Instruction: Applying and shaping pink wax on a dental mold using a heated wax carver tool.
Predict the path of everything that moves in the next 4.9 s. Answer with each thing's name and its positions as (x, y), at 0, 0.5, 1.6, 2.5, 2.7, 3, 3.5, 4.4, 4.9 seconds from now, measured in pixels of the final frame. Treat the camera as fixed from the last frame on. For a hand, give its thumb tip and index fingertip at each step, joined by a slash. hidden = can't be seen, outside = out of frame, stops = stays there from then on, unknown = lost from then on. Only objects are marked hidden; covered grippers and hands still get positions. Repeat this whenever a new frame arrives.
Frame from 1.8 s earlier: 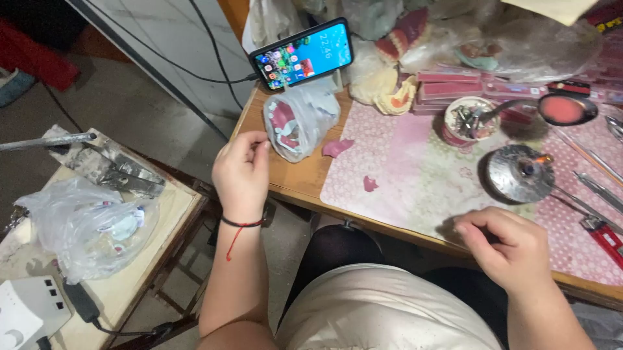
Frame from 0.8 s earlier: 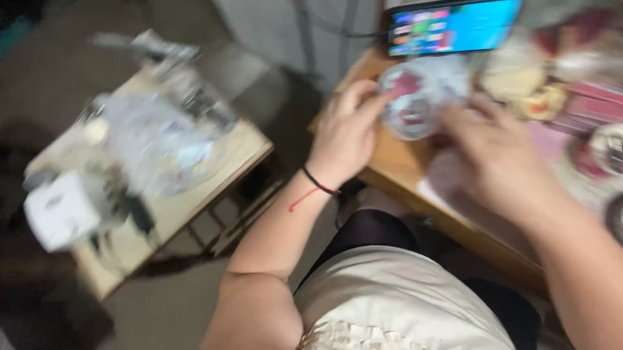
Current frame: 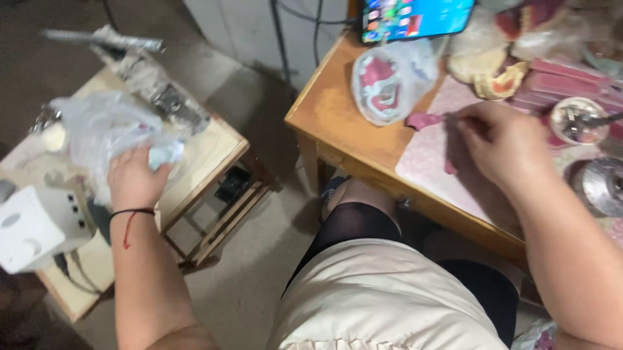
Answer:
light blue upper dental cast: (164, 155) (168, 153) (490, 137) (516, 149) (516, 150) (519, 152) (524, 158) (513, 162) (515, 159)
large mauve baseplate piece: (424, 121) (431, 130) (501, 139) (512, 145) (510, 145) (506, 149) (503, 153) (496, 161) (508, 146)
left hand: (166, 164)/(151, 147) (174, 166)/(164, 152) (491, 165)/(503, 107) (506, 148)/(505, 130) (502, 145)/(505, 131) (508, 150)/(509, 135) (520, 156)/(544, 145) (516, 168)/(488, 162) (509, 173)/(512, 140)
right hand: (461, 122)/(461, 114) (438, 131)/(442, 125) (517, 141)/(531, 126) (518, 142)/(552, 114) (513, 143)/(534, 120) (517, 150)/(526, 136) (509, 155)/(522, 141) (508, 162)/(521, 150) (504, 153)/(519, 129)

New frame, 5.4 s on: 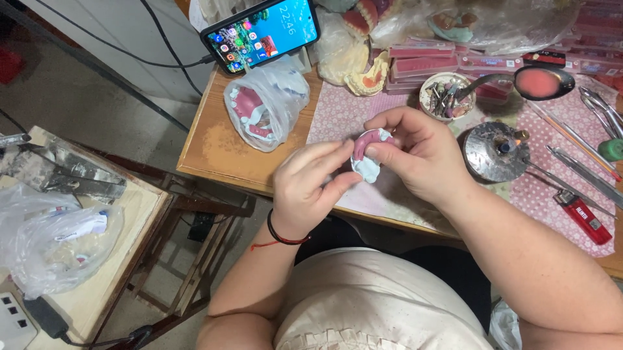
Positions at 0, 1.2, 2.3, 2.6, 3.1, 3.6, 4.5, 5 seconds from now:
light blue upper dental cast: (370, 156) (383, 127) (385, 128) (392, 126) (397, 128) (394, 129) (318, 155) (83, 326)
large mauve baseplate piece: (366, 143) (386, 114) (384, 117) (390, 117) (392, 117) (388, 119) (297, 138) (99, 276)
left hand: (358, 167)/(351, 151) (341, 156)/(343, 143) (348, 139)/(340, 121) (359, 136)/(354, 123) (355, 130)/(348, 127) (356, 130)/(360, 106) (302, 140)/(303, 113) (127, 261)/(112, 240)
right hand: (363, 148)/(366, 123) (372, 138)/(370, 100) (369, 142)/(371, 97) (370, 142)/(376, 97) (371, 141)/(376, 100) (370, 144)/(373, 102) (366, 152)/(370, 100) (244, 341)/(215, 297)

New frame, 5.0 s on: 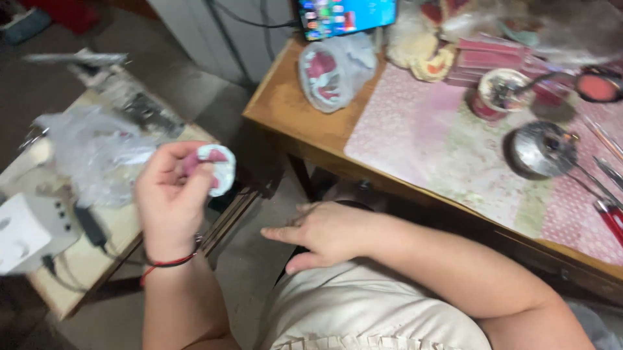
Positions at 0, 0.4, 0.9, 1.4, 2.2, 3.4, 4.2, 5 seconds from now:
light blue upper dental cast: (211, 169) (2, 237) (145, 155) hidden hidden (193, 137) (193, 137) hidden
large mauve baseplate piece: (196, 162) outside hidden hidden hidden (190, 140) (190, 140) hidden
stack of wax sheets with white paper: hidden hidden hidden hidden outside (550, 98) (404, 117) (518, 131)
single pink wax sheet: hidden hidden hidden hidden hidden hidden (474, 98) (505, 101)
left hand: (208, 165)/(202, 143) outside (150, 161)/(160, 161) (205, 146)/(195, 141) (541, 131)/(543, 119) (549, 163)/(530, 67) (405, 128)/(407, 104) (434, 132)/(454, 118)
right hand: (289, 262)/(264, 226) (298, 219)/(257, 206) (291, 217)/(274, 208) (440, 220)/(438, 209) outside (559, 178)/(569, 141) (495, 128)/(494, 99) (496, 188)/(510, 170)

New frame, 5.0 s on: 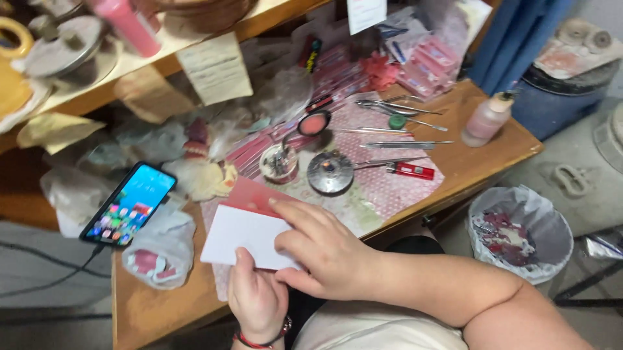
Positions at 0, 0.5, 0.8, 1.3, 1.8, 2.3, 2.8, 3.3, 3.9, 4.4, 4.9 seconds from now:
stack of wax sheets with white paper: (248, 238) (401, 53) (419, 30) (434, 39) stops
single pink wax sheet: (255, 195) (223, 233) (223, 235) (245, 227) (238, 242) (233, 236) stops
pink wax roll: hidden hidden hidden hidden hidden hidden outside (247, 169) (272, 205) stops
pink wax roll: hidden hidden hidden hidden hidden hidden outside (366, 115) (366, 152) stops
left hand: (237, 251)/(249, 220) (232, 251)/(191, 229) (225, 239)/(186, 223) (244, 230)/(235, 217) (229, 204)/(217, 194) outside (238, 10)/outside (255, 177)/(253, 168) (236, 123)/(243, 117) outside outside
right hand: (278, 275)/(281, 248) (398, 95)/(417, 65) (411, 56)/(436, 34) (385, 62)/(386, 55) outside outside outside (379, 119)/(377, 116) (371, 134)/(366, 133) (331, 54)/(318, 56) outside

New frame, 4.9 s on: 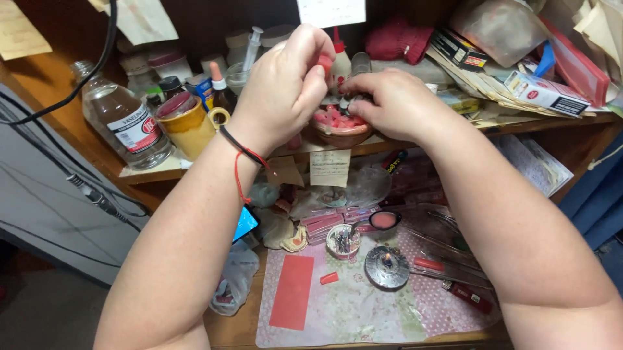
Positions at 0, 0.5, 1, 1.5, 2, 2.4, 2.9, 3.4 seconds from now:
pink wax roll: hidden hidden hidden hidden hidden (359, 99) (334, 145) (374, 282)
pink wax roll: (324, 64) hidden hidden hidden hidden hidden (297, 132) hidden
small white ball with dark lines: (356, 103) (371, 89) (388, 73) (402, 76) (402, 80) (400, 81) (358, 117) hidden
left hand: (316, 73)/(325, 60) (333, 87)/(331, 86) (340, 96)/(347, 94) (355, 118)/(367, 121) (358, 116)/(364, 121) (350, 90)/(358, 98) (336, 154)/(342, 147) (388, 288)/(386, 277)
right hand: (353, 106)/(342, 89) (355, 107)/(357, 104) (386, 76)/(385, 59) (396, 81)/(391, 70) (397, 84)/(390, 74) (394, 87)/(389, 76) (363, 123)/(356, 114) (407, 277)/(407, 267)

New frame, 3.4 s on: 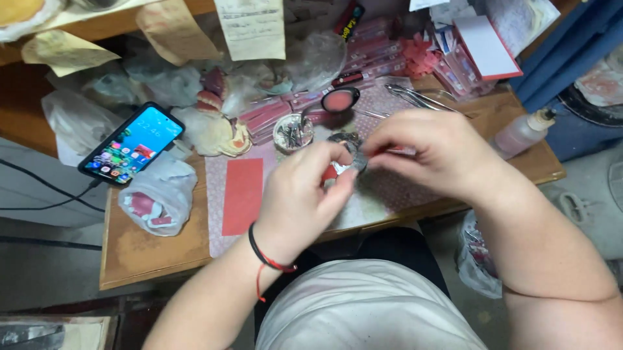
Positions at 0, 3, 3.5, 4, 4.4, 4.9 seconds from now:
pink wax roll: (282, 177) (282, 177) (282, 177) (282, 177) (287, 182) (291, 189)
pink wax roll: (330, 173) (282, 162) stops
horseshoe-shaped lower dental cast: hidden (161, 222) (148, 220) (156, 238) (263, 204) (263, 205)
left hand: (347, 177)/(344, 166) (162, 229)/(158, 216) (156, 220)/(150, 213) (163, 259)/(153, 249) (265, 225)/(257, 207) (265, 230)/(248, 205)

